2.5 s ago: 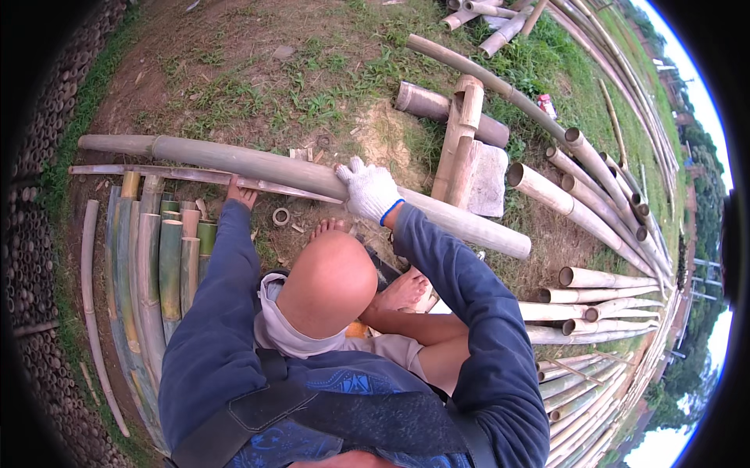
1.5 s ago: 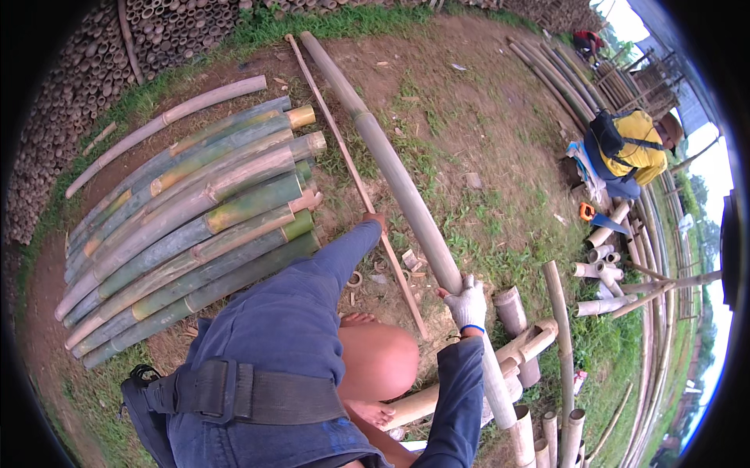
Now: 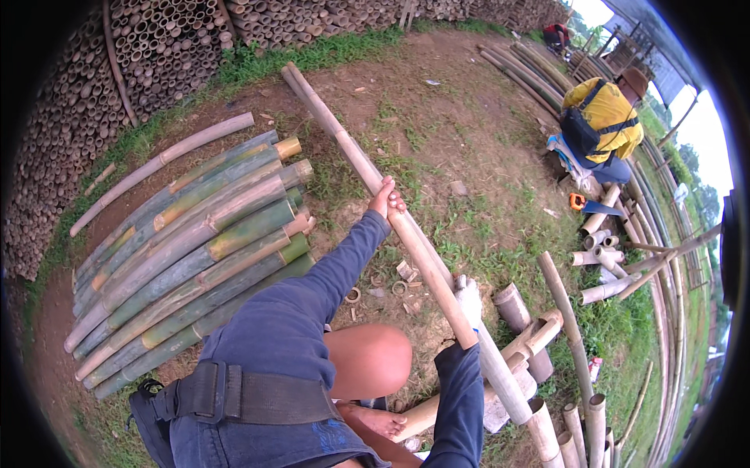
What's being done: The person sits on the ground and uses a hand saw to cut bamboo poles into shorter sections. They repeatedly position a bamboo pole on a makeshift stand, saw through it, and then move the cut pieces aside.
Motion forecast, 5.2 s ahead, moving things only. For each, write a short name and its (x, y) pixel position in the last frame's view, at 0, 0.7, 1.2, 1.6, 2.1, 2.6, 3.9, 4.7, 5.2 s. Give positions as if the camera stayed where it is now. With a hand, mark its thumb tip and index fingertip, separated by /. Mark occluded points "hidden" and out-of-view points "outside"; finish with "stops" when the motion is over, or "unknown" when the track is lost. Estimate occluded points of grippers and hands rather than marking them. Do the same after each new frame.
long grey-green bamboo pole: (404, 222) (416, 256) (405, 237) (397, 231) (393, 218) (393, 225) (434, 285) (449, 312) (457, 320)
thin split bamboo strip: (377, 187) (392, 204) (382, 187) (377, 179) (380, 176) (376, 183) (403, 216) (440, 270) (443, 279)
left hand: (391, 180)/(388, 178) (396, 180)/(393, 186) (395, 180)/(393, 189) (392, 178)/(387, 183) (395, 182)/(386, 183) (393, 186)/(387, 206) (409, 269)/(443, 256) (446, 330)/(479, 319) (446, 329)/(478, 317)
right hand: (444, 291)/(457, 277) (436, 313)/(458, 294) (433, 290)/(453, 272) (440, 288)/(455, 271) (450, 286)/(464, 269) (441, 291)/(456, 277) (441, 312)/(461, 288) (492, 416)/(511, 414) (460, 382)/(479, 396)

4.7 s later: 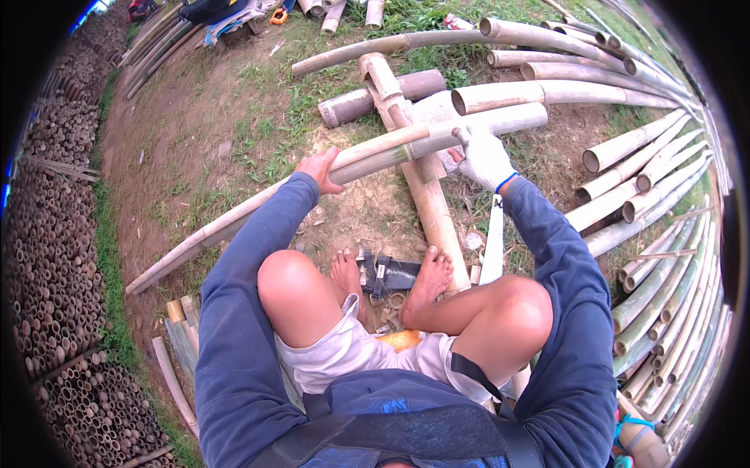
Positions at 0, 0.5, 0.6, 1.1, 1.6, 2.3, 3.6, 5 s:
long grey-green bamboo pole: (322, 184) (332, 177) (332, 178) (387, 159) (379, 156) (305, 194) (306, 191) (303, 186)
thin split bamboo strip: (275, 191) (270, 195) (269, 195) (364, 146) (299, 167) (275, 189) (274, 185) (273, 177)
hand saw with yellow and black handle: (493, 243) (493, 243) (493, 243) (493, 243) (487, 287) (547, 309) (454, 154) (458, 196)
left hand: (341, 189)/(338, 152) (339, 190)/(335, 153) (337, 191)/(333, 154) (376, 179)/(376, 136) (376, 175)/(372, 136) (382, 174)/(384, 131) (383, 166)/(382, 132) (406, 165)/(396, 131)
right hand: (452, 155)/(457, 132) (409, 180)/(435, 160) (410, 180)/(434, 160) (432, 216)/(454, 195) (457, 353)/(472, 339) (525, 396)/(535, 380) (452, 196)/(463, 171) (465, 262)/(478, 235)

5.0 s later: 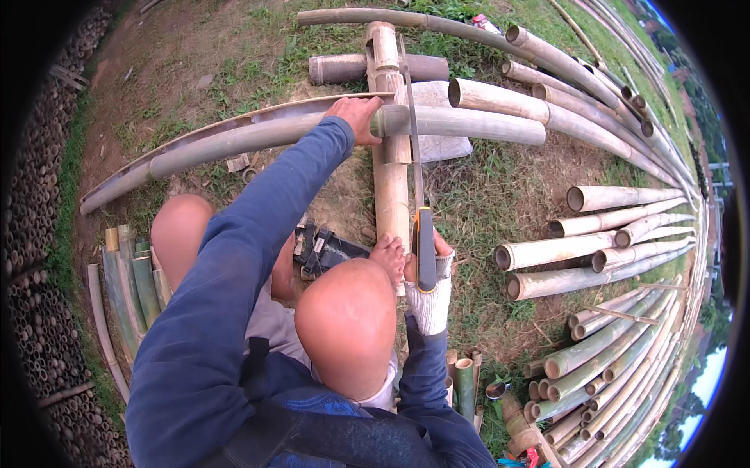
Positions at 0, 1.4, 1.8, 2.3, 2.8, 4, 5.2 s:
long grey-green bamboo pole: (264, 135) (262, 133) (242, 142) (236, 143) (238, 144) (231, 141) (252, 141)
hand saw with yellow and black handle: (418, 181) (420, 239) (415, 161) (415, 115) (414, 124) (410, 116) (413, 150)
right hand: (409, 259)/(431, 234) (414, 325)/(435, 307) (409, 248)/(427, 226) (412, 178)/(429, 152) (413, 189)/(430, 165) (419, 195)/(433, 179) (410, 226)/(427, 205)

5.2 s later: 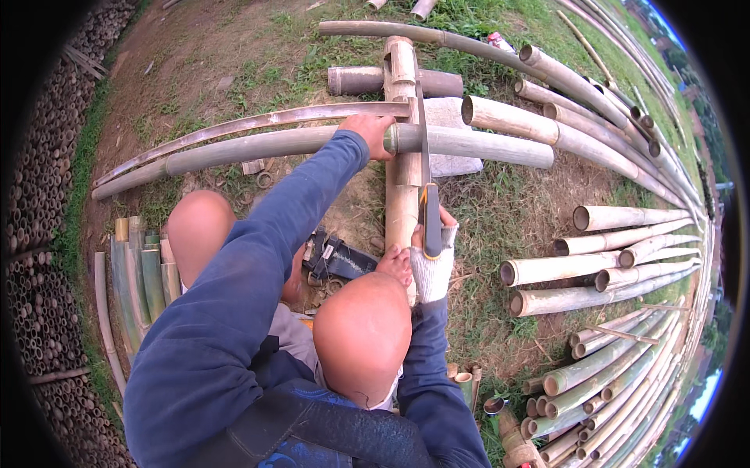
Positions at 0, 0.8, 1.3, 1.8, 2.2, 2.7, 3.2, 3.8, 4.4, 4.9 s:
long grey-green bamboo pole: (270, 145) (272, 152) (257, 152) (264, 155) (263, 157) (247, 156) (244, 161) (278, 155) stops
hand saw with yellow and black handle: (425, 164) (425, 174) (423, 210) (423, 208) (422, 215) (423, 205) (418, 245) (416, 276) (411, 287) (415, 270)
left hand: (389, 159)/(390, 121) (386, 166)/(388, 130) (393, 166)/(394, 129) (389, 166)/(391, 136) (388, 167)/(392, 136) (391, 167)/(394, 135) (489, 191)/(505, 152) (495, 175)/(502, 153) stops
right hand: (419, 238)/(436, 218) (413, 239)/(431, 220) (406, 281)/(423, 268) (412, 284)/(431, 267) (408, 291)/(424, 275) (404, 289)/(421, 268) (400, 294)/(420, 278) (393, 347)/(417, 328) (404, 335)/(418, 320) (401, 303)/(417, 288)

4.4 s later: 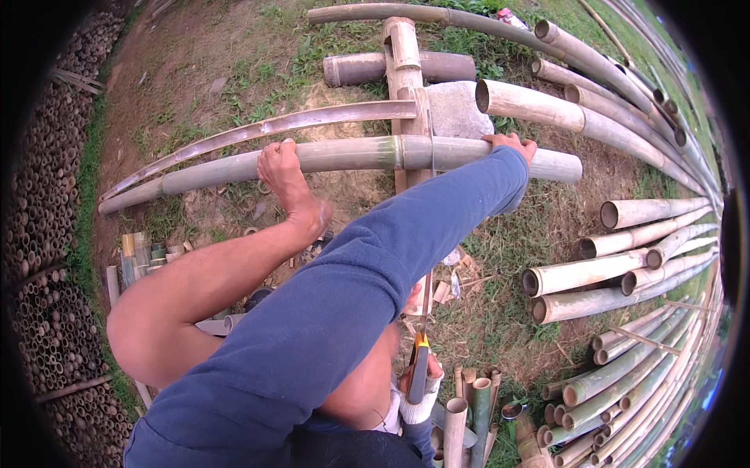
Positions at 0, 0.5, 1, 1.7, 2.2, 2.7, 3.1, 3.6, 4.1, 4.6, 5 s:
long grey-green bamboo pole: (270, 163) (269, 160) (265, 163) (269, 161) (260, 164) (258, 165) (268, 162) (268, 164) (268, 164) (408, 126) (343, 116)
hand saw with yellow and black handle: (425, 298) (430, 276) (439, 149) (439, 300) (441, 147) (445, 134) (441, 185) (444, 199) (457, 256) (459, 225) (459, 225)
short grey bamboo section: hidden hidden hidden hidden hidden hidden hidden (545, 205) (494, 207) (452, 390) (454, 461)
left hand: (514, 170)/(522, 144) (513, 170)/(522, 140) (515, 165)/(520, 137) (514, 168)/(518, 136) (514, 167)/(518, 138) (518, 170)/(520, 140) (515, 176)/(519, 142) (541, 232)/(553, 189) (516, 228)/(506, 184) (428, 159)/(431, 134) (355, 134)/(361, 98)
right hand: (417, 349)/(433, 334) (415, 314)/(432, 299) (416, 275)/(434, 259) (419, 324)/(435, 307) (424, 273)/(448, 254) (421, 256)/(434, 242) (421, 289)/(439, 273) (425, 288)/(445, 274) (439, 311)/(475, 296) (420, 395)/(449, 385) (444, 463)/(440, 448)

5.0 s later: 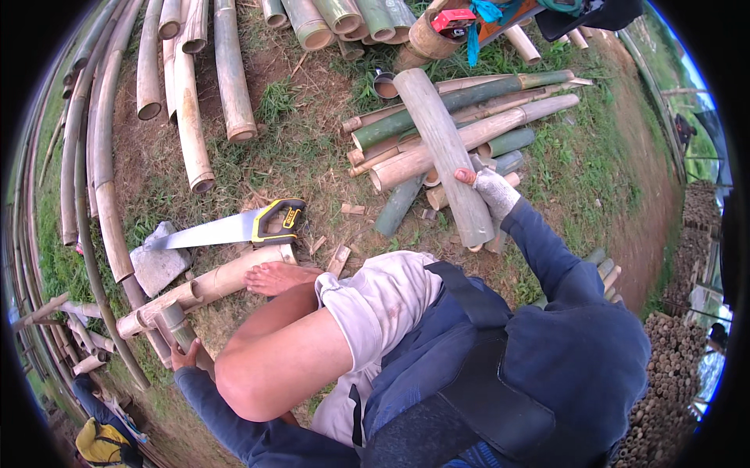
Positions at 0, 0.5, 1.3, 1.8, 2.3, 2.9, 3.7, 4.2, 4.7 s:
long grey-green bamboo pole: (193, 345) (192, 345) (240, 390) (267, 424) (276, 431) outside (466, 418) (467, 413) (435, 440)
short grey bamboo section: (445, 158) (481, 100) hidden hidden hidden hidden hidden hidden hidden
left hand: (196, 338)/(177, 338) (208, 343)/(184, 347) (248, 386)/(213, 374) (266, 426)/(287, 433) (278, 447)/(275, 427) outside (499, 436)/(490, 425) (488, 435)/(502, 417) (437, 446)/(448, 456)
right hand: (452, 171)/(449, 169) (456, 124)/(473, 108) (214, 282)/(205, 259) (171, 286)/(166, 275) (177, 293)/(171, 275) (111, 351)/(103, 338) (315, 460)/outside (297, 437)/(290, 438) (293, 430)/(285, 432)

